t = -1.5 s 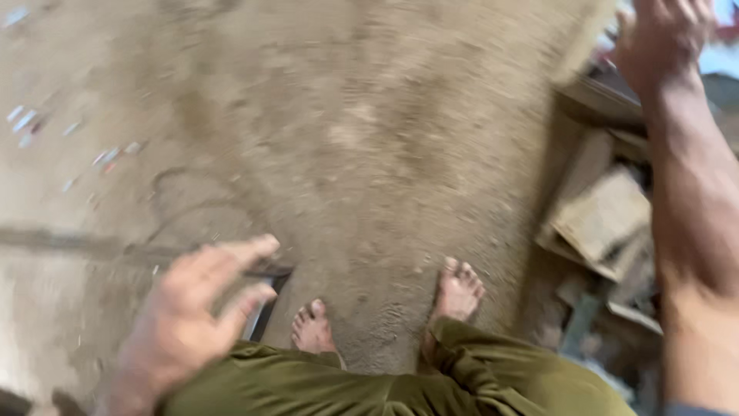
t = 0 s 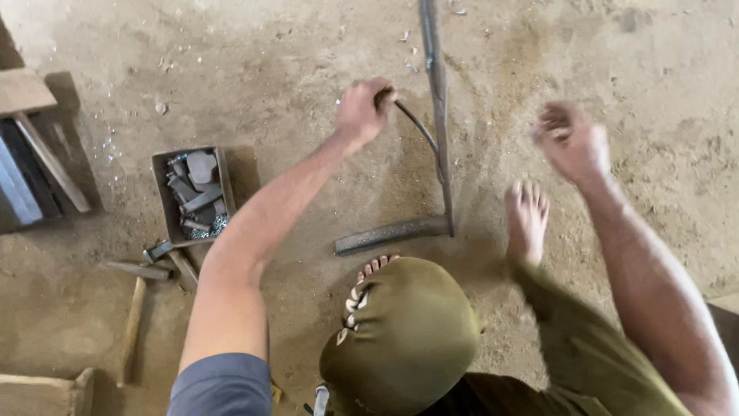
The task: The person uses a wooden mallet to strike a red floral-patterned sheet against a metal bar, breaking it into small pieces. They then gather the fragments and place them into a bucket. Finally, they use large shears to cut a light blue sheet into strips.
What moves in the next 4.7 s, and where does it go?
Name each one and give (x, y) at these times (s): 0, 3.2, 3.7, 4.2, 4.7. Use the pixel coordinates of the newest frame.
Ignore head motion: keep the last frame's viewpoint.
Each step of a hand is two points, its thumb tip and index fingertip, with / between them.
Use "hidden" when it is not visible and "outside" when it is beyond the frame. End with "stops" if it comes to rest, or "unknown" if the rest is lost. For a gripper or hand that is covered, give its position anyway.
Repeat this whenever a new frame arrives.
metal shears on a stand: (442, 156) (398, 39) (419, 123) stops
left hand: (391, 95)/(392, 100) outside (403, 27)/outside (402, 85)/(375, 13) (410, 44)/outside
right hand: (529, 125)/(540, 105) outside outside (459, 41)/outside (426, 31)/outside

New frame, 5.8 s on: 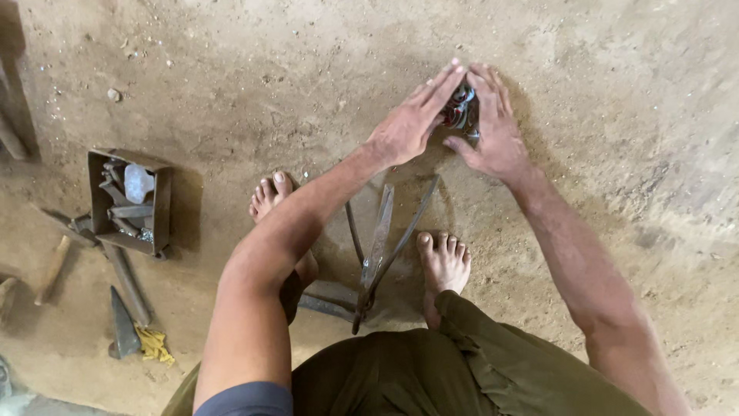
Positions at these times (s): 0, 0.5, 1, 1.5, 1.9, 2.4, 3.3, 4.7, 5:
bunch of blue and red scraps: (460, 107) (445, 98) (427, 112) (412, 115) (430, 112) (396, 112) (388, 120) (403, 139) (393, 138)
left hand: (446, 104)/(471, 48) (406, 75)/(416, 70) (416, 63)/(457, 63) (408, 73)/(439, 71) (424, 74)/(458, 76) (387, 70)/(417, 70) (381, 77)/(413, 77) (401, 99)/(432, 101) (391, 96)/(422, 97)
right hand: (437, 141)/(462, 73) (446, 111)/(435, 104) (437, 128)/(429, 112) (465, 133)/(450, 118) (460, 121)/(450, 124) (476, 162)/(489, 128) (433, 126)/(432, 123) (459, 131)/(455, 130) (476, 160)/(486, 159)

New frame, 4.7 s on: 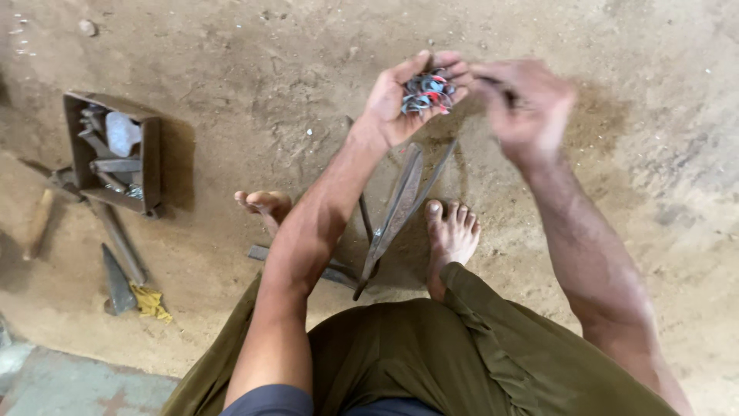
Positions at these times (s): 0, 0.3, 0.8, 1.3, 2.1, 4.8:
bunch of blue and red scraps: (427, 92) (416, 90) (414, 94) (366, 83) (351, 74) outside
left hand: (423, 46)/(459, 51) (412, 41)/(448, 45) (403, 47)/(438, 48) (345, 36)/(381, 29) (328, 37)/(360, 30) outside
right hand: (486, 87)/(482, 86) (498, 123)/(510, 122) (448, 119)/(457, 109) (409, 131)/(406, 123) (400, 158)/(392, 150) outside

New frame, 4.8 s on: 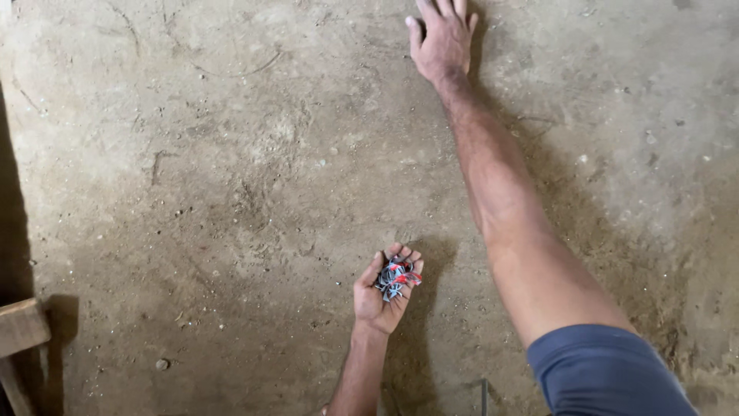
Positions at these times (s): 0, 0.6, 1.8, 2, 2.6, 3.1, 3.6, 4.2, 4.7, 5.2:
bunch of blue and red scraps: (396, 277) (408, 276) outside hidden hidden hidden hidden hidden hidden hidden
left hand: (376, 253)/(395, 248) (394, 255)/(414, 240) outside unknown
right hand: (398, 14)/outside (414, 294)/(398, 286) outside outside unknown

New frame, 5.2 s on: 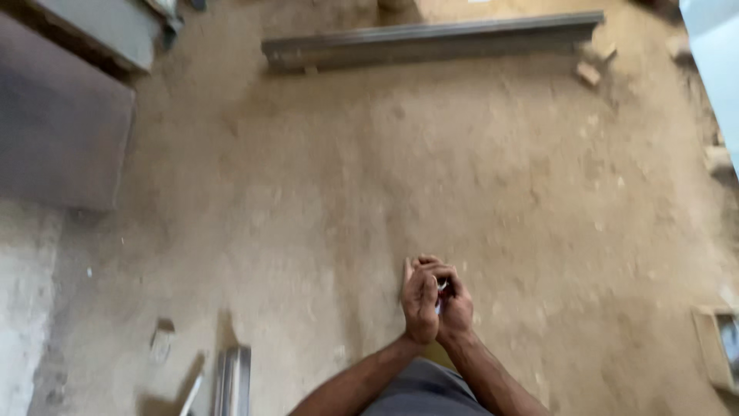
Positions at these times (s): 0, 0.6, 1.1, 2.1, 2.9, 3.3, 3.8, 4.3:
bunch of blue and red scraps: (441, 295) (475, 45) outside outside hidden hidden hidden hidden
left hand: (430, 277)/(447, 271) (442, 56)/(442, 41) outside outside outside outside outside outside
right hand: (453, 274)/(429, 264) (479, 18)/(459, 11) outside outside outside outside outside outside

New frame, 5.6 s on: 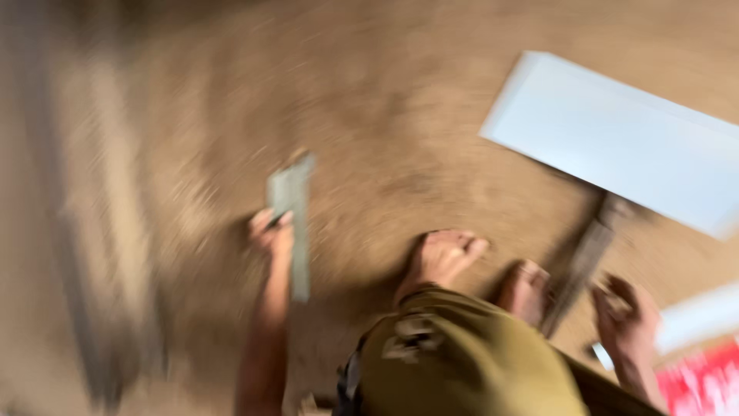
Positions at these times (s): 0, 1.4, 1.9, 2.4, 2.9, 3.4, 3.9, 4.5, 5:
wide light blue sheet: (624, 139) (628, 150) (625, 151) (622, 150) (616, 145) (606, 142) (601, 119) (581, 70) (575, 97)
short grey metal strip: (281, 199) (573, 184) (565, 172) (566, 177) (692, 188) (705, 182) (598, 226) (589, 251) (613, 203)
left hand: (282, 213)/(262, 210) (511, 166)/(514, 146) (494, 164)/(497, 148) (490, 168)/(492, 152) (503, 182)/(500, 178) (495, 166)/(494, 160) (483, 128)/(483, 123) (465, 95)/(464, 91) (458, 123)/(447, 86)
right hand: (593, 293)/(608, 285) (585, 200)/(593, 195) (562, 192)/(578, 180) (573, 191)/(577, 177) (609, 187)/(597, 199) (613, 202)/(605, 210) (567, 248)/(572, 244) (563, 275)/(568, 271) (613, 226)/(611, 210)

